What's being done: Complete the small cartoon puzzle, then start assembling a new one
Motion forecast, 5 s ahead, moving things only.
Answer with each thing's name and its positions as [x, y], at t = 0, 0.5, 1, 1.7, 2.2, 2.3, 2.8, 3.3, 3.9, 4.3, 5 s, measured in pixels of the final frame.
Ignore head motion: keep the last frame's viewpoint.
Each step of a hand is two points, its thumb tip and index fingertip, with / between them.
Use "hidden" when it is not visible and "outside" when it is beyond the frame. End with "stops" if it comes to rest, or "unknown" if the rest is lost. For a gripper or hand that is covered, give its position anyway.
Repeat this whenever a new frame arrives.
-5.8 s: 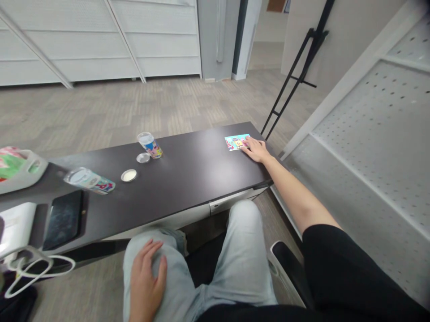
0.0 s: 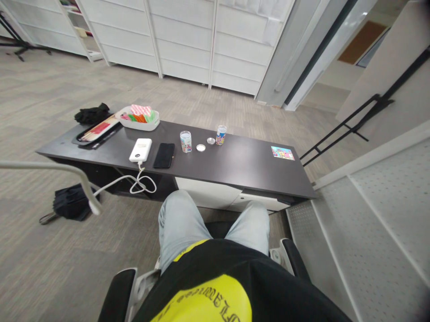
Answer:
dark blue cartoon puzzle tube: [221, 135] [221, 135] [225, 138] [238, 159] [236, 156] [234, 153] [236, 149] [238, 146] [223, 158] [218, 188] [211, 167]

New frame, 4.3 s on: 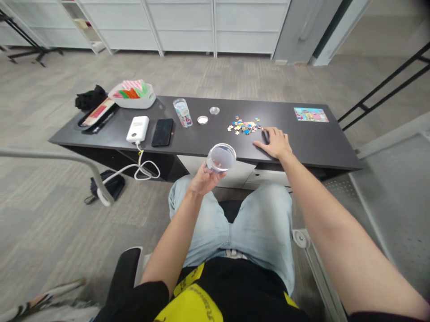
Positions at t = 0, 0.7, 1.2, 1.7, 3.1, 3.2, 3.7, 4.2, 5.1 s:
dark blue cartoon puzzle tube: [218, 162] [208, 137] [197, 124] [194, 117] stops
pile of loose puzzle pieces: [245, 126] [245, 126] [245, 126] [245, 126] [251, 111] [249, 111] [248, 110] [249, 109] [254, 104]
left hand: [212, 173]/[219, 162] [210, 154]/[208, 146] [201, 135]/[193, 128] [229, 147]/[221, 132] [248, 119]/[252, 117] [247, 118]/[249, 115] stops
right hand: [253, 142]/[262, 132] [254, 143]/[262, 132] [253, 142]/[261, 131] [248, 136]/[256, 121] [253, 117]/[252, 112] [252, 119]/[251, 114] [257, 115]/[257, 113] [258, 116]/[259, 115] [254, 118]/[256, 118]

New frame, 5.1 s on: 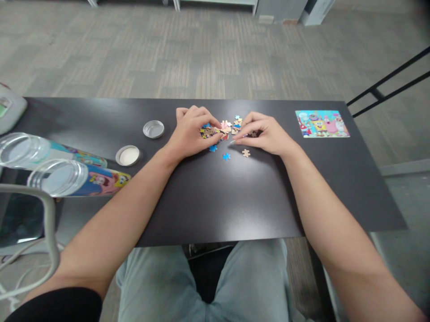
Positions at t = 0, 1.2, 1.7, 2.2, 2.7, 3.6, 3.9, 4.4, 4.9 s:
yellow puzzle piece: hidden [234, 152] [230, 175] [204, 197] stops
blue puzzle piece: [226, 157] [226, 157] [226, 157] [221, 157] [219, 171] [214, 196] stops
left hand: [221, 134]/[219, 131] [231, 147]/[229, 141] [230, 172]/[232, 149] [224, 154]/[218, 147] [234, 153]/[227, 147] [219, 189]/[225, 151] [222, 156]/[222, 134] [223, 148]/[224, 135] [228, 151]/[233, 138]
right hand: [232, 147]/[235, 140] [236, 141]/[240, 118] [238, 146]/[243, 116] [243, 161]/[247, 150] [243, 166]/[250, 154] unknown

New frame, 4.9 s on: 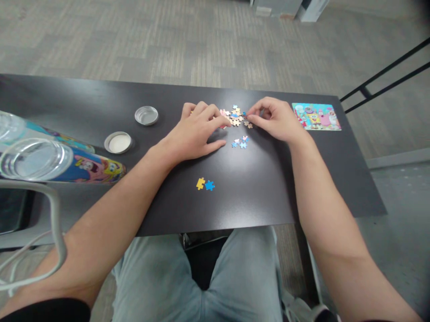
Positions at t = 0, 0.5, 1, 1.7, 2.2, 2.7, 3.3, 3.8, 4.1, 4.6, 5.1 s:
blue and red puzzle piece: hidden hidden hidden [248, 122] [212, 172] stops
yellow puzzle piece: hidden hidden hidden hidden hidden [227, 123] [252, 119] stops
blue puzzle piece: hidden hidden hidden hidden hidden hidden [229, 129] [228, 135] [226, 151] [207, 170] [207, 173]
left hand: [224, 142]/[229, 129] [229, 148]/[240, 144] [230, 145]/[236, 133] [230, 133]/[235, 134] [221, 117]/[228, 115] [231, 120]/[228, 115] [226, 132]/[231, 132] [226, 137]/[228, 135] [224, 152]/[222, 149] [219, 162]/[216, 142] [220, 129]/[223, 127]
right hand: [240, 122]/[246, 120] [241, 130]/[249, 125] [242, 123]/[247, 118] [243, 129]/[251, 123] [213, 179]/[222, 165] [222, 124]/[234, 124] [254, 119]/[257, 120] [240, 124]/[241, 121] [240, 125]/[244, 121] [238, 121]/[239, 117] [254, 116]/[250, 111]

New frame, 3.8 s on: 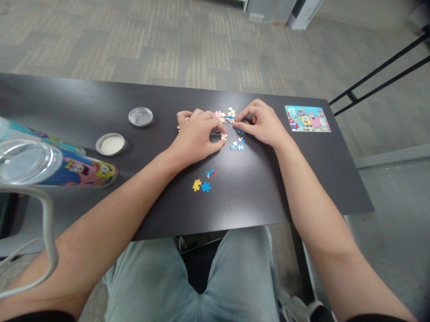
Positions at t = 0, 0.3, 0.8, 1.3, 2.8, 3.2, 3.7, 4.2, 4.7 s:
blue puzzle piece: [224, 137] [222, 152] [203, 171] stops
white and blue puzzle piece: hidden hidden hidden hidden [230, 125] [229, 130] [222, 153] [218, 165] [218, 165]
left hand: [222, 138]/[224, 137] [220, 153]/[218, 151] [215, 163]/[212, 144] [216, 131]/[219, 128] [214, 127]/[217, 115] [214, 129]/[216, 116] [213, 129]/[213, 115] stops
right hand: [235, 126]/[236, 123] [235, 127]/[239, 123] [234, 123]/[235, 119] [249, 118]/[245, 113] [231, 133]/[229, 126] [231, 131]/[228, 129] [221, 152]/[225, 135] [233, 122]/[230, 117] [232, 135]/[236, 131]

